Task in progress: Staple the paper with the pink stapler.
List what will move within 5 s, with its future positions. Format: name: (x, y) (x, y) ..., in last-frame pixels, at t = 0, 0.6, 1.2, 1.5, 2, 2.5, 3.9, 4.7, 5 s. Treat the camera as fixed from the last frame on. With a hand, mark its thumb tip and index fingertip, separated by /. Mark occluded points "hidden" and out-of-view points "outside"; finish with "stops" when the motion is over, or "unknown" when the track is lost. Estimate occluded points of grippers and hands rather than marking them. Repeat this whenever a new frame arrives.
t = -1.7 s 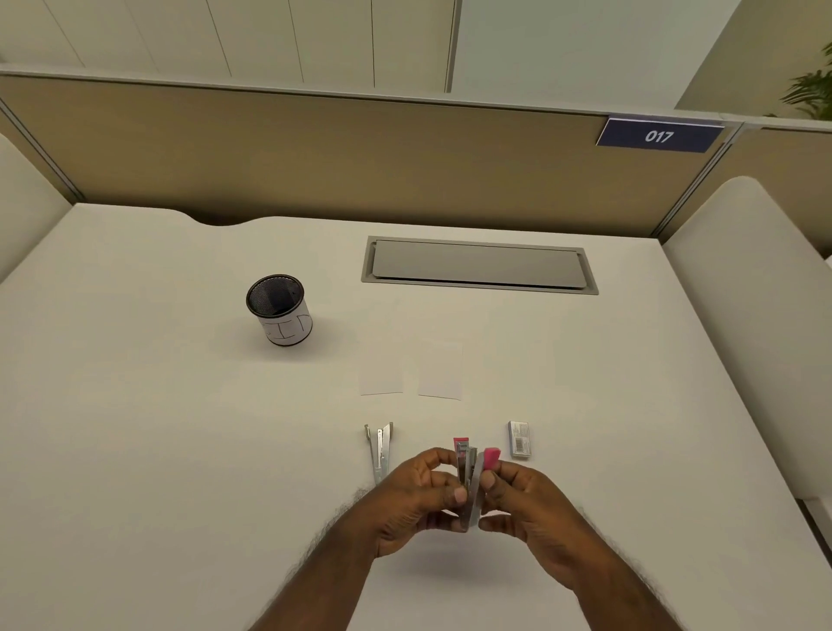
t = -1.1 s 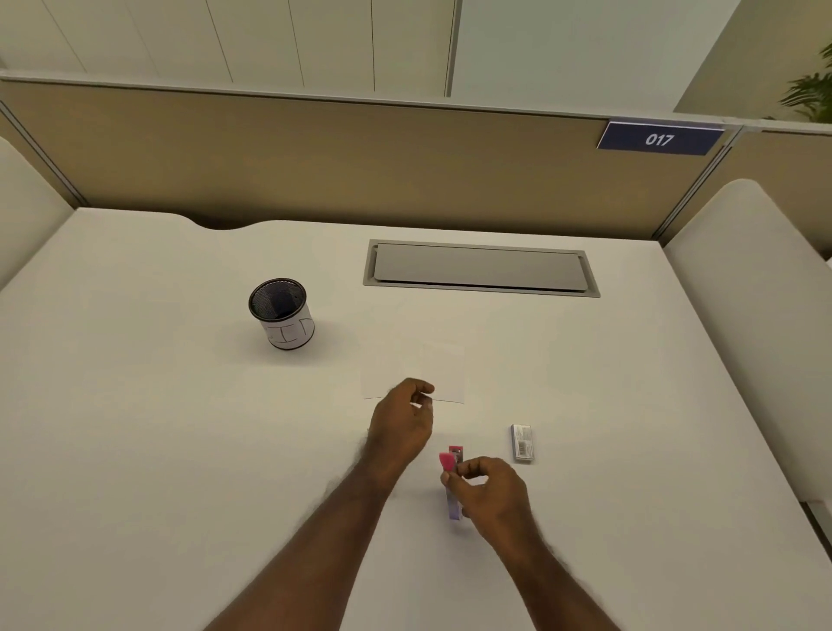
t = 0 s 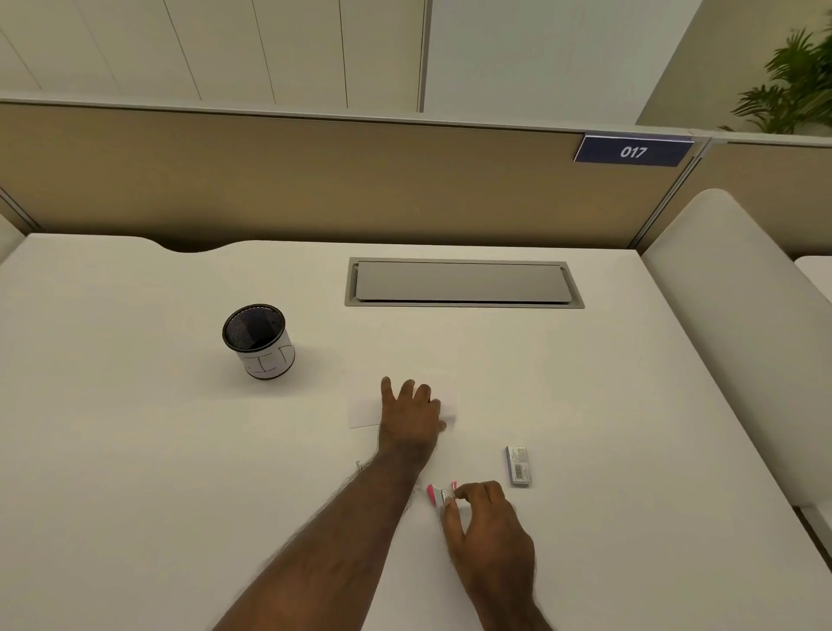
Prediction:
pink stapler: (445, 500) (441, 562) (441, 562) (441, 562) (441, 562) (441, 562) (441, 562) (460, 492) (438, 460)
small white paper: (445, 411) (446, 397) (404, 435) (403, 443) (404, 448) (412, 454) (397, 458) (397, 443) (405, 442)
left hand: (437, 418)/(429, 407) (418, 396)/(427, 387) (394, 424)/(410, 415) (395, 422)/(415, 422) (396, 428)/(407, 429) (403, 433)/(418, 426) (387, 447)/(394, 435) (382, 433)/(383, 420) (392, 429)/(394, 412)
right hand: (445, 497)/(454, 489) (468, 408)/(483, 393) (427, 434)/(427, 402) (399, 463)/(409, 416) (432, 435)/(432, 419) (432, 438)/(432, 445) (449, 469)/(454, 467) (458, 472)/(455, 447) (447, 435)/(435, 431)

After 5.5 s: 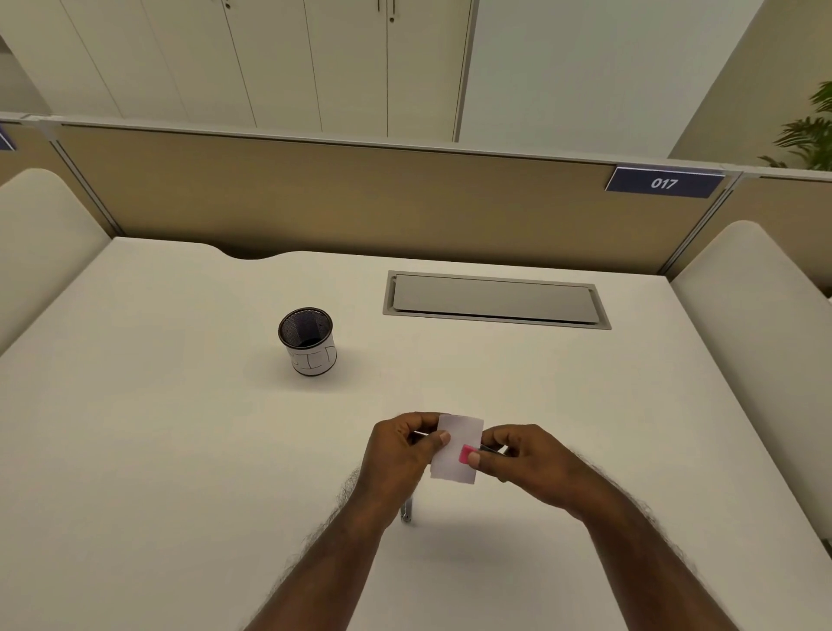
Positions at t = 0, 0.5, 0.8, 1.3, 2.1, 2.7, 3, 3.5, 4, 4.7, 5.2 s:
pink stapler: (474, 454) (474, 461) (474, 467) (480, 497) (472, 514) stops
small white paper: (456, 448) (460, 459) (462, 465) (430, 422) (441, 299) (467, 161) (477, 58) (455, 89) (468, 104) (468, 148) (427, 278)
left hand: (443, 433)/(450, 418) (448, 443)/(459, 429) (448, 449)/(460, 436) (411, 424)/(412, 419) (405, 298)/(409, 293) (407, 144)/(414, 131) (445, 106)/(490, 76) (425, 80)/(450, 31) (434, 61)/(468, 66) (457, 110)/(474, 113) (412, 274)/(435, 265)
right hand: (465, 450)/(466, 458) (464, 460)/(474, 469) (463, 465)/(468, 474) (467, 466)/(478, 475) (490, 305)/(464, 294) (516, 148)/(493, 156) (460, 131)/(479, 68) (516, 48)/outside (521, 55)/(472, 73) (508, 108)/(478, 106) (417, 304)/(424, 262)

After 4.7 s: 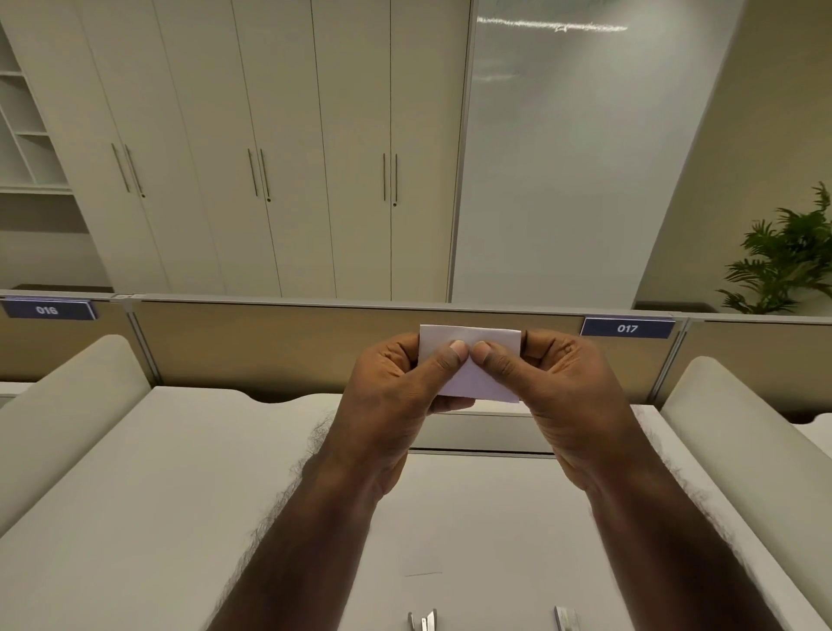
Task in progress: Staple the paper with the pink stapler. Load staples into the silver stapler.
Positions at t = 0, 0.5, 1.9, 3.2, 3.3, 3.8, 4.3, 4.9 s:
small white paper: (469, 363) (445, 432) (340, 472) hidden hidden hidden hidden hidden
silver stapler: (424, 621) (424, 621) (424, 621) (424, 621) (424, 621) (424, 621) outside outside
left hand: (462, 345)/(471, 342) (434, 430)/(449, 421) (331, 585)/(322, 545) (327, 587)/(315, 557) (330, 602)/(317, 566) outside/(374, 625) outside outside
right hand: (489, 350)/(473, 338) (438, 453)/(441, 419) (360, 467)/(356, 466) (350, 479)/(350, 467) (369, 510)/(372, 485) outside/(454, 621) outside outside

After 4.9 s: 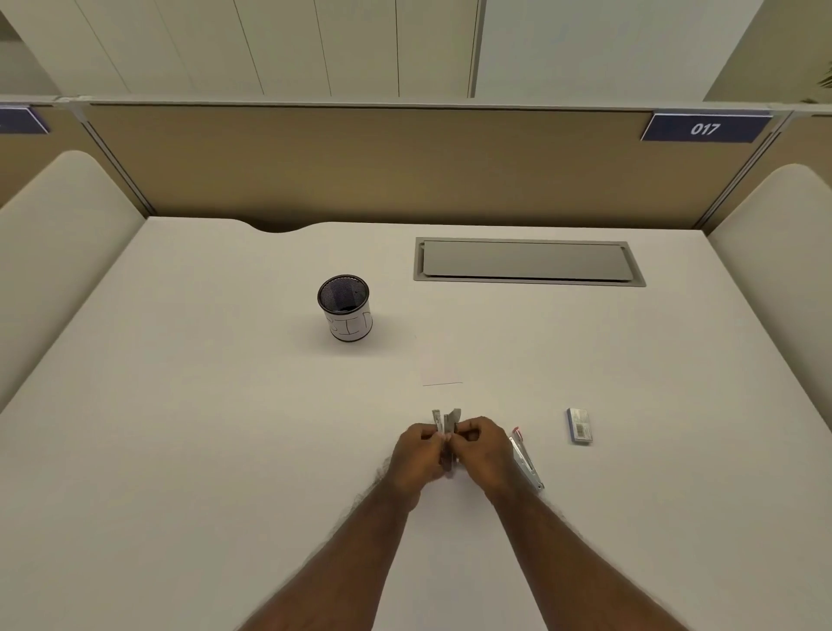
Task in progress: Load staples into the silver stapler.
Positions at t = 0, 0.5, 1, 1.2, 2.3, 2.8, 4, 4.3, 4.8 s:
silver stapler: (447, 440) (452, 452) (452, 452) (455, 451) (462, 444) (464, 433) (455, 451) (453, 453) (451, 460)
left hand: (441, 438)/(454, 444) (452, 431)/(450, 438) (454, 425)/(458, 433) (456, 422)/(463, 430) (462, 418)/(467, 424) (454, 398)/(464, 400) (451, 404)/(468, 395) (451, 407)/(467, 402) (450, 411)/(466, 411)
right hand: (450, 439)/(456, 432) (449, 446)/(454, 438) (452, 445)/(463, 444) (455, 440)/(469, 443) (461, 432)/(470, 431) (470, 416)/(477, 407) (466, 416)/(464, 375) (458, 413)/(453, 379) (456, 419)/(451, 403)

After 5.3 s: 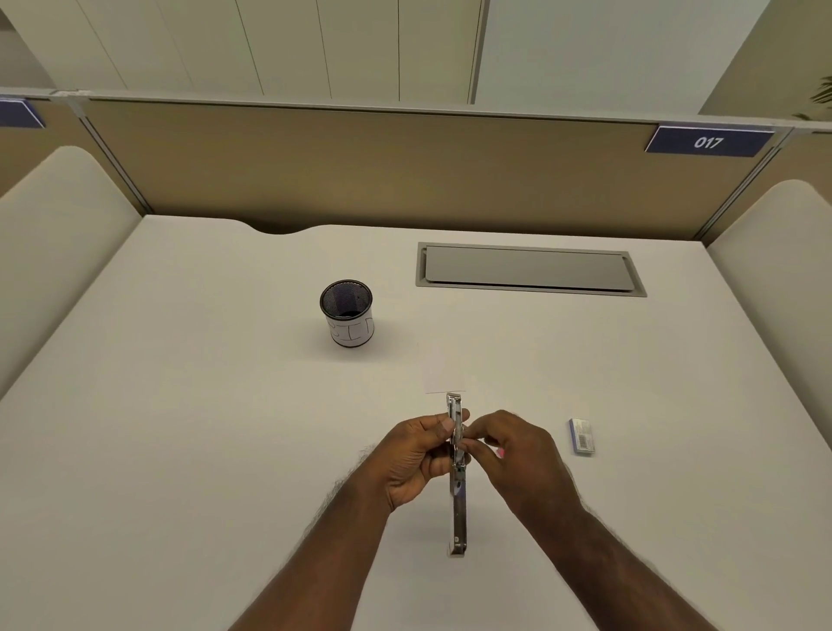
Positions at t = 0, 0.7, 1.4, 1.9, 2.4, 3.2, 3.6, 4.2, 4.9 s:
silver stapler: (458, 474) (456, 454) (463, 459) (462, 460) (463, 470) (465, 488) (465, 491) (462, 485) (456, 487)
left hand: (453, 422)/(470, 419) (453, 404)/(469, 400) (463, 407)/(482, 408) (461, 408)/(480, 408) (464, 418)/(483, 422) (466, 436)/(482, 444) (465, 438)/(479, 444) (465, 431)/(476, 442) (459, 442)/(471, 445)
right hand: (465, 442)/(464, 438) (464, 446)/(462, 438) (475, 415)/(458, 401) (475, 423)/(460, 422) (468, 445)/(468, 443) (474, 460)/(474, 467) (468, 463)/(471, 467) (464, 452)/(469, 457) (467, 450)/(468, 446)

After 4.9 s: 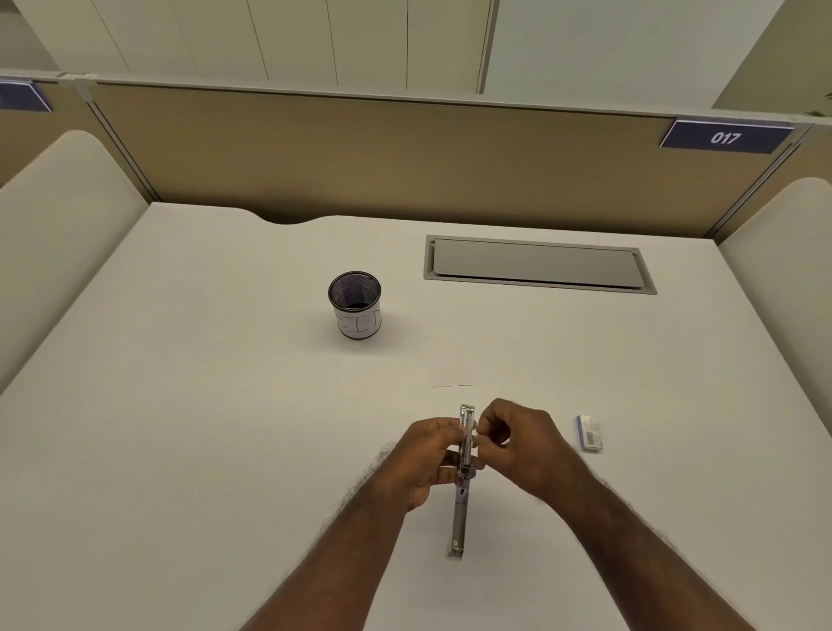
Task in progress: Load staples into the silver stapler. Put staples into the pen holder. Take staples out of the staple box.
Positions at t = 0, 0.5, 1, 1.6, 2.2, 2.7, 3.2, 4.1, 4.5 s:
silver stapler: (463, 480) (446, 467) (451, 470) stops
small strip of staples: hidden (467, 443) (466, 443) (449, 424) (372, 328) (355, 292) hidden hidden hidden
left hand: (468, 436)/(479, 439) (437, 431)/(447, 440) (442, 430)/(449, 441) (415, 415)/(413, 396) (381, 409)/(370, 380) (388, 405)/(374, 379) (384, 400)/(372, 383) (502, 457)/(487, 413) (570, 464)/(558, 414)
right hand: (477, 444)/(478, 440) (473, 449)/(466, 440) (469, 446)/(466, 439) (449, 429)/(448, 420) (373, 329)/(372, 323) (358, 291)/(359, 290) (370, 314)/(369, 308) (590, 443)/(600, 425) (585, 451)/(590, 427)

